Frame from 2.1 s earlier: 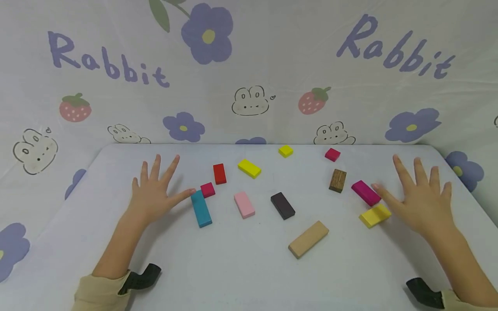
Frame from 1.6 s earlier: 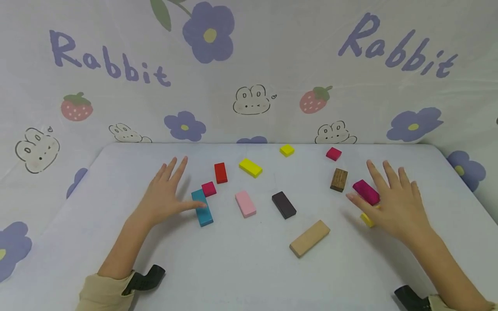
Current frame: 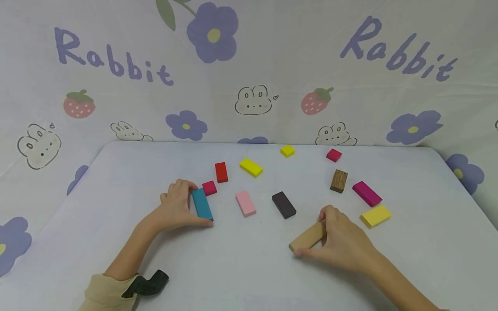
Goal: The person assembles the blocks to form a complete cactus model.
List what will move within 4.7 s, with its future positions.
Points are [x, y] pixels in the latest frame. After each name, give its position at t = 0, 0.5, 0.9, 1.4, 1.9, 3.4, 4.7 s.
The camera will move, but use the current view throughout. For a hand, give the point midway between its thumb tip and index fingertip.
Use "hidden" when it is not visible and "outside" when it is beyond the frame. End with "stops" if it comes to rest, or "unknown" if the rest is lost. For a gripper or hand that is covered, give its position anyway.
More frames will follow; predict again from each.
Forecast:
long blue block: [202, 206] [202, 205] [201, 203] [206, 201] [218, 205] [273, 248] [276, 253]
long light wooden block: [309, 238] [308, 237] [307, 235] [303, 231] [299, 229] [286, 212] [286, 209]
dark brown block: [284, 205] [284, 205] [284, 205] [284, 205] [281, 205] [273, 203] [273, 203]
left hand: [213, 201] [212, 200] [212, 198] [215, 196] [227, 199] [279, 240] [275, 243]
right hand: [307, 229] [305, 231] [303, 228] [302, 225] [298, 223] [286, 205] [290, 204]

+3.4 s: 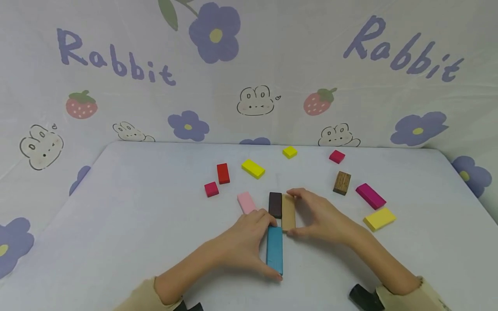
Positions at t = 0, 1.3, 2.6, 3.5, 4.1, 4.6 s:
left hand: [281, 242] [277, 245] [278, 244] [278, 245] [278, 243] [283, 226]

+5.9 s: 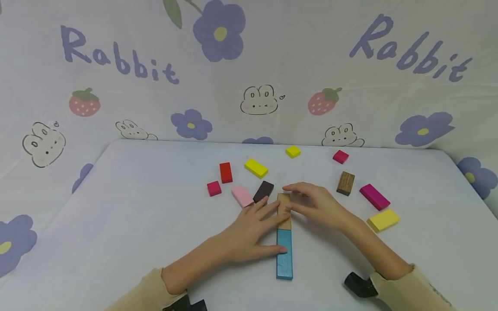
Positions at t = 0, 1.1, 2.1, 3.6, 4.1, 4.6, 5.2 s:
pale yellow rectangular block: [384, 220] [384, 220] [384, 220] [384, 222] [376, 221] [367, 218] [359, 216]
left hand: [289, 224] [290, 227] [289, 234] stops
right hand: [286, 194] [326, 195] [368, 198] [373, 215] [367, 214] [360, 212] [352, 209]

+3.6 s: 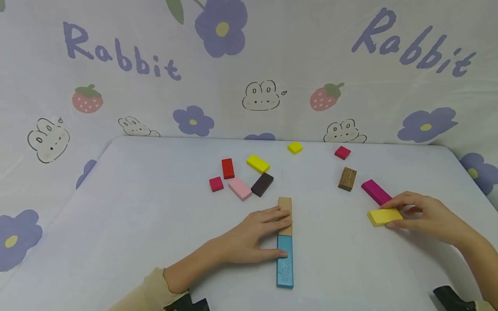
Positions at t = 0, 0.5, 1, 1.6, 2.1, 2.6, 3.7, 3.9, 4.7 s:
pale yellow rectangular block: [385, 217] [378, 215] [369, 212] [361, 210] [348, 203] [335, 197] [311, 203] [309, 204] [306, 205]
right hand: [375, 211] [369, 210] [362, 208] [354, 205] [343, 201] [331, 196] [309, 201] [307, 201] [304, 203]

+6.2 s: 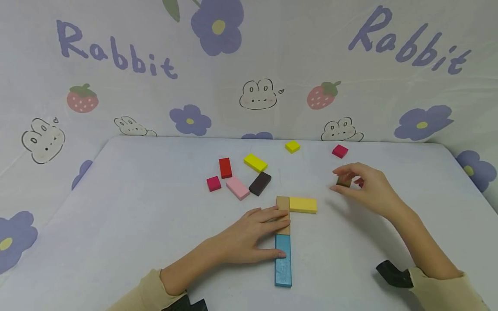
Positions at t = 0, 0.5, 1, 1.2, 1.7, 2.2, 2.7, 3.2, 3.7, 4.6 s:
magenta rectangular block: [361, 182] [361, 182] [361, 182] [372, 191] [369, 190] [370, 191] [369, 185] [365, 179] [354, 175] [336, 169]
right hand: [330, 179] [349, 174] [361, 179] [362, 182] [361, 187] [361, 186] [361, 181] [358, 176] [348, 173] [332, 168]

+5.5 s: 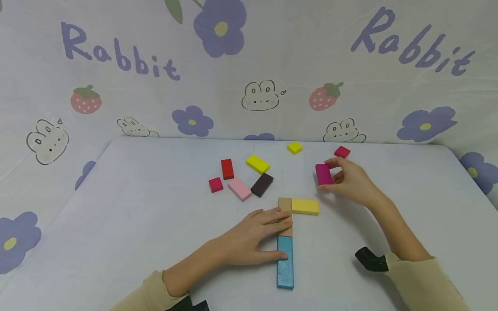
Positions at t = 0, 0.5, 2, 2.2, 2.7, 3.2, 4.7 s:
magenta rectangular block: [324, 175] [317, 182] [315, 190] stops
right hand: [320, 174] [313, 180] [314, 184] [314, 184] [315, 184] [314, 182] [341, 171]

